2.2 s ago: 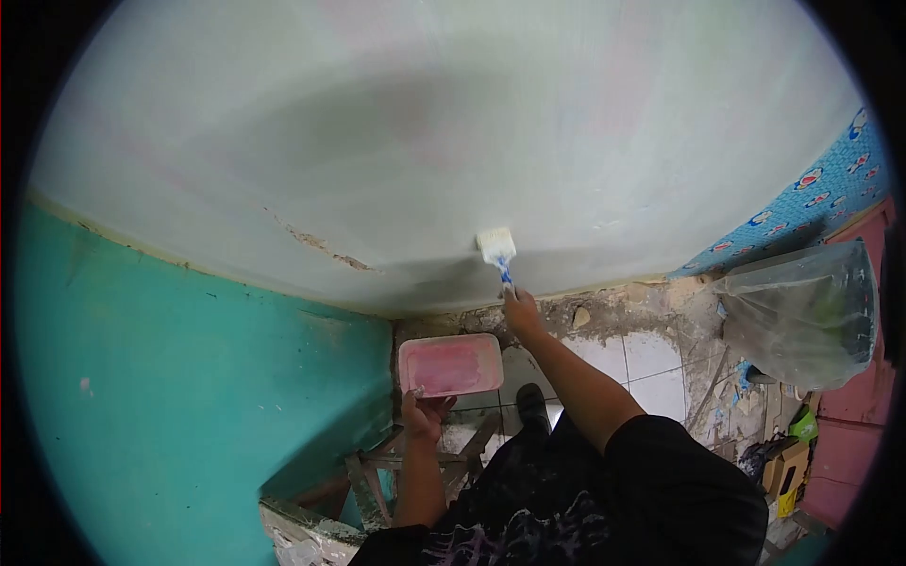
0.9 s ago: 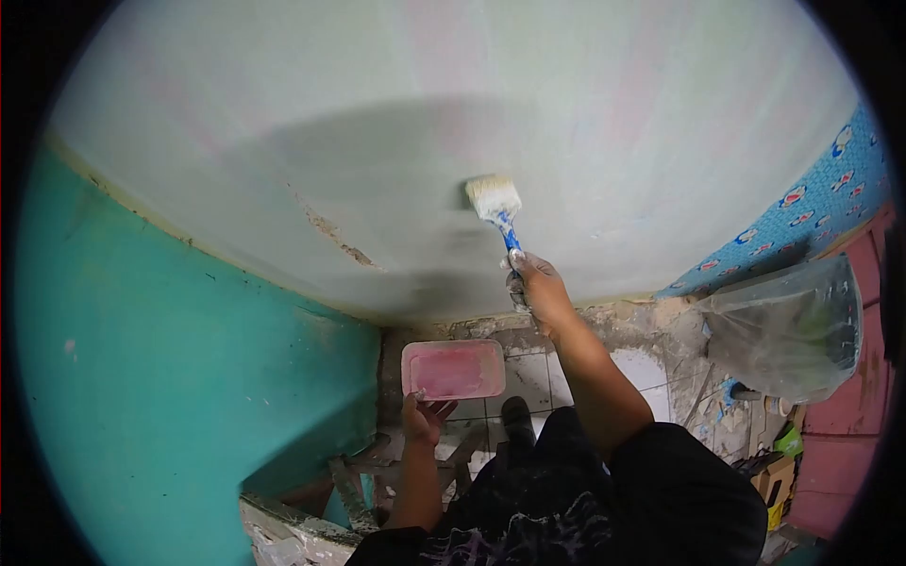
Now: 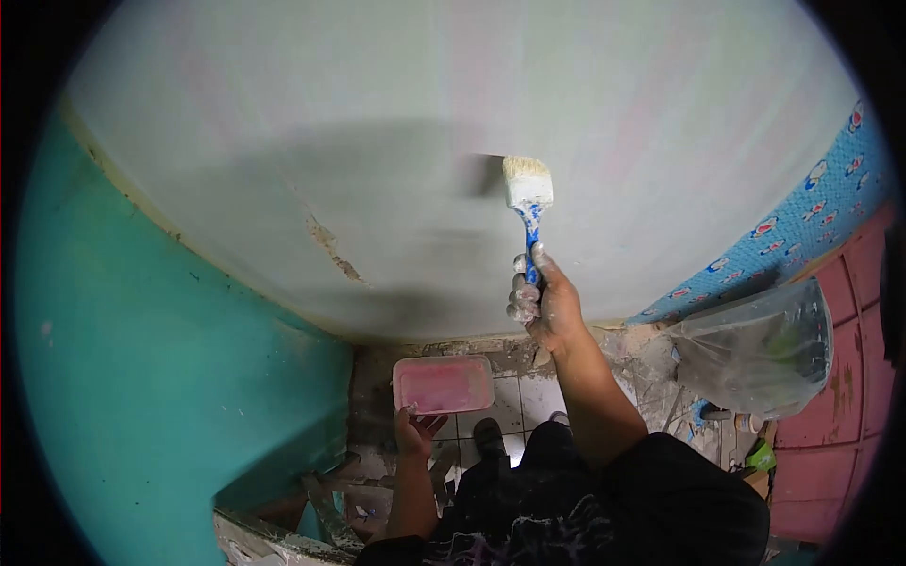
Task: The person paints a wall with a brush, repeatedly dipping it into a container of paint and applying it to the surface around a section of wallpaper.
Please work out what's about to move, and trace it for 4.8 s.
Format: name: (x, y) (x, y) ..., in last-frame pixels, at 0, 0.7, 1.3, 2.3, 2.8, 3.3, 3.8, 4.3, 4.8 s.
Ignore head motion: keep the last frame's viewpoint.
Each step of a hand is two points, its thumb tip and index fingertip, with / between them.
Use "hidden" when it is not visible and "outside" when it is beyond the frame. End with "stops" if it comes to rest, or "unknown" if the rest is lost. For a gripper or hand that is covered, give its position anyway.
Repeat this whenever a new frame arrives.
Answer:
paintbrush with blue handle: (531, 219) (620, 317) (716, 334) (737, 258) (846, 173) (705, 279) (715, 265) (828, 127) (830, 165)
pink plastic paint container: (443, 385) (547, 343) (668, 303) (644, 320) (653, 314) (664, 330) (669, 353) (686, 376) (680, 410)
left hand: (407, 405)/(417, 395) (508, 356)/(521, 349) (654, 297)/(650, 297) (631, 321)/(624, 319) (640, 313)/(633, 308) (667, 329)/(651, 324) (661, 363)/(651, 352) (665, 401)/(663, 383) (664, 439)/(655, 422)
right hand: (538, 248)/(522, 267) (626, 333)/(619, 350) (714, 347)/(710, 362) (742, 269)/(742, 272) (844, 197)/(840, 190) (705, 293)/(705, 295) (720, 274)/(716, 271) (843, 140)/(836, 131) (829, 187)/(828, 175)

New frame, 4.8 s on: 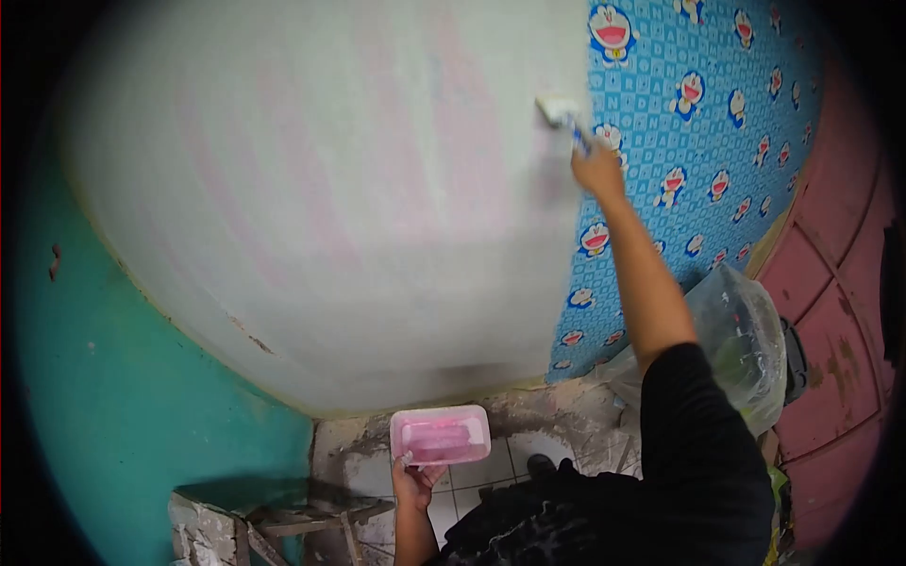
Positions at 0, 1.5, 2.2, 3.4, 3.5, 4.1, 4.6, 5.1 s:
paintbrush with blue handle: (572, 126) (544, 300) (530, 261) (498, 348) (497, 355) (492, 345) (497, 366) (493, 344)
pink plastic paint container: (440, 436) (428, 389) (405, 398) (397, 430) (404, 434) (430, 447) stops
left hand: (402, 454)/(416, 445) (393, 392)/(406, 390) (373, 402)/(385, 398) (369, 428)/(377, 424) (377, 432)/(382, 428) (403, 446)/(409, 441) (401, 456)/(409, 453) (407, 455)/(413, 451)
right hand: (575, 152)/(585, 140) (544, 319)/(552, 311) (535, 281)/(539, 272) (496, 358)/(502, 359) (494, 365)/(501, 368) (491, 357)/(496, 365) (491, 379)/(501, 383) (493, 360)/(498, 367)

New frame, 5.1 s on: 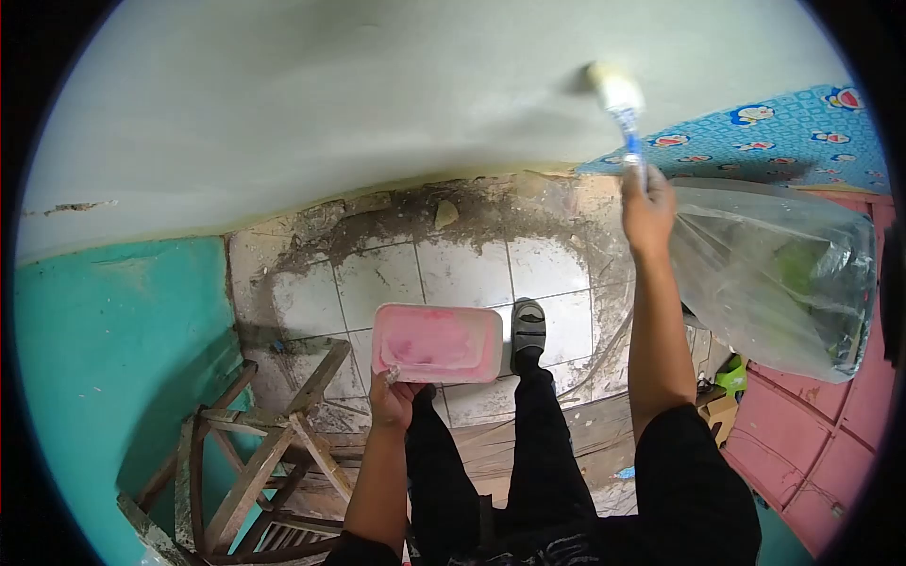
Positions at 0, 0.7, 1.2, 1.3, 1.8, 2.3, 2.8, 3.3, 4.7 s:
paintbrush with blue handle: (627, 123) (561, 136) (500, 183) (505, 172) (558, 102) (617, 73) (576, 166) hidden hidden
pink plastic paint container: (437, 344) (442, 347) (423, 340) (417, 346) (416, 336) (417, 344) (504, 374) (505, 488) (206, 387)
left hand: (394, 368)/(399, 343) (396, 369)/(405, 346) (376, 364)/(387, 342) (370, 371)/(383, 347) (367, 365)/(378, 337) (357, 384)/(367, 341) (415, 473)/(429, 400) outside/(411, 514) (131, 414)/(168, 367)
right hand: (625, 162)/(622, 179) (567, 162)/(570, 176) (503, 195)/(504, 205) (507, 195)/(507, 202) (540, 148)/(538, 161) (639, 117)/(621, 138) (579, 178)/(579, 188) unknown

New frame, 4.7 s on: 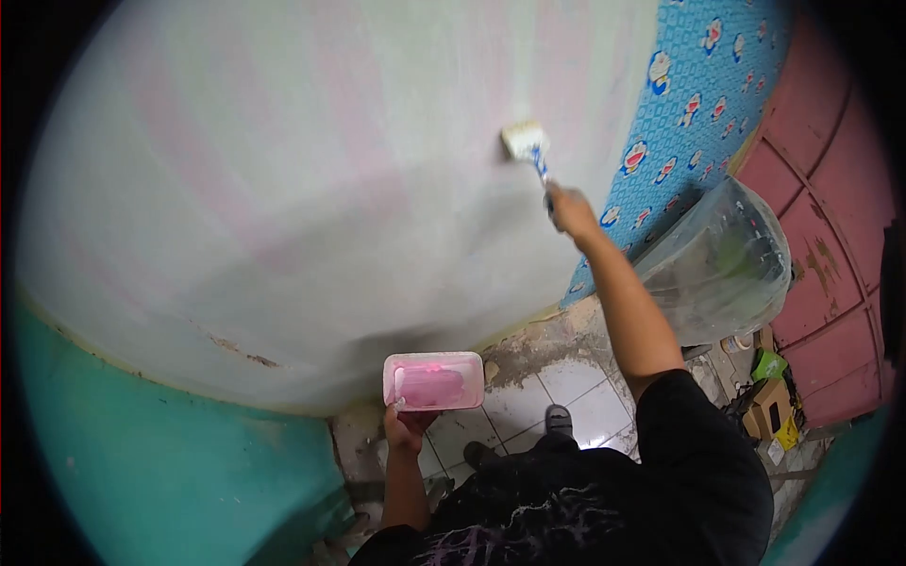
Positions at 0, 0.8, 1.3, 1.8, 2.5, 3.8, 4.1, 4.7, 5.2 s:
paintbrush with blue handle: (538, 161) (571, 216) (547, 279) (548, 258) (566, 221) (543, 274) (552, 270) (553, 249) (561, 240)
pink plastic paint container: (433, 382) (492, 398) (513, 362) (508, 375) (481, 403) (514, 361) (521, 362) (515, 389) (526, 379)
left hand: (398, 399)/(412, 387) (474, 417)/(464, 403) (494, 374)/(484, 365) (490, 387)/(481, 380) (456, 421)/(453, 409) (497, 369)/(487, 367) (504, 372)/(495, 367) (500, 400)/(487, 396) (512, 392)/(499, 385)
right hand: (547, 180)/(548, 210) (572, 239)/(564, 256) (548, 288)/(555, 300) (552, 271)/(554, 284) (559, 243)/(560, 251) (548, 282)/(546, 290) (559, 280)/(560, 286) (563, 259)/(559, 260) (571, 250)/(569, 253)

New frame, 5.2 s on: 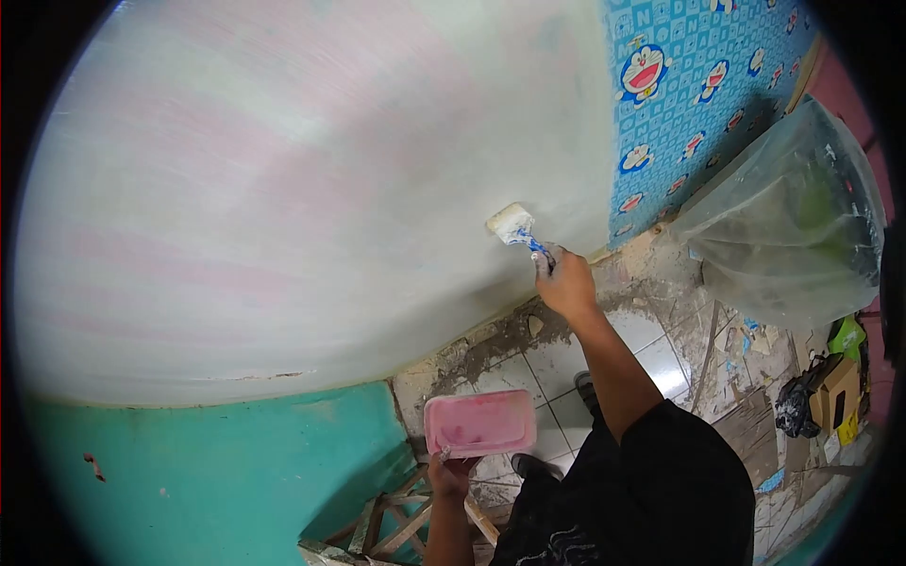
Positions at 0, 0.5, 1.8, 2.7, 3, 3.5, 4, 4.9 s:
paintbrush with blue handle: (528, 239) (550, 257) (570, 226) (595, 261) (594, 221) (587, 174) (571, 273) (548, 260)
pink plastic paint container: (480, 424) (482, 428) (466, 430) (504, 405) (482, 409) (478, 414) (498, 409) (463, 423)
left hand: (448, 450)/(452, 427) (449, 455)/(455, 433) (431, 457)/(440, 436) (471, 424)/(476, 405) (447, 435)/(455, 412) (442, 440)/(452, 416) (464, 428)/(468, 407) (426, 452)/(435, 428)
right hand: (542, 255)/(545, 255) (560, 267)/(563, 268) (575, 239)/(586, 236) (601, 275)/(609, 273) (601, 230)/(612, 236) (605, 207)/(608, 213) (576, 281)/(586, 284) (553, 284)/(560, 280)

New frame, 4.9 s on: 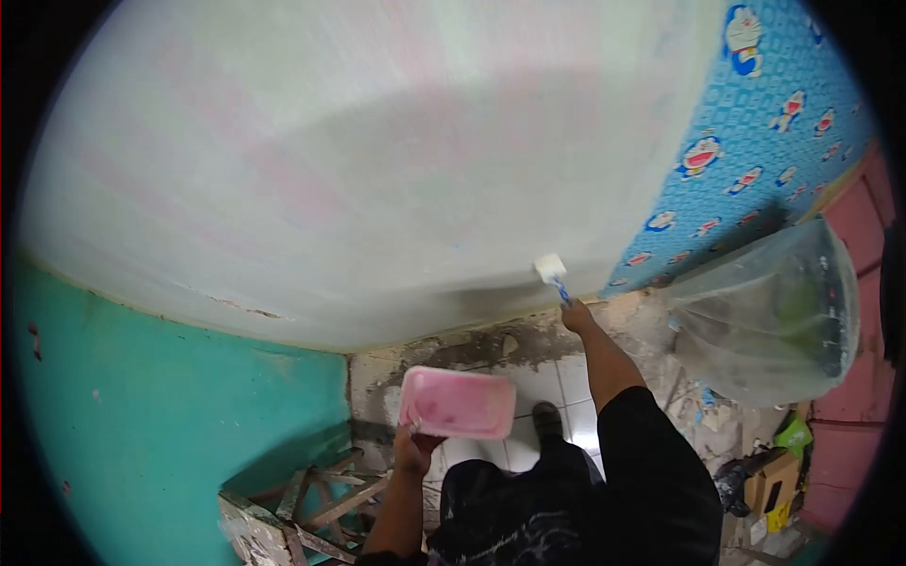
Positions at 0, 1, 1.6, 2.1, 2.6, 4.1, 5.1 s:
paintbrush with blue handle: (559, 283) (536, 290) (457, 287) (480, 309) (405, 276) (209, 199) (365, 342)
pink plastic paint container: (457, 403) (393, 379) (372, 384) (365, 382) (347, 378) (326, 368) (336, 383)
left hand: (415, 423)/(426, 403) (360, 387)/(371, 374) (344, 394)/(354, 380) (338, 393)/(348, 381) (320, 390)/(332, 379) (297, 380)/(314, 367) (297, 386)/(320, 375)
right hand: (559, 305)/(563, 304) (532, 303)/(541, 311) (462, 307)/(474, 316) (479, 333)/(484, 338) (416, 299)/(418, 305) (213, 205)/(223, 219) (392, 378)/(387, 374)

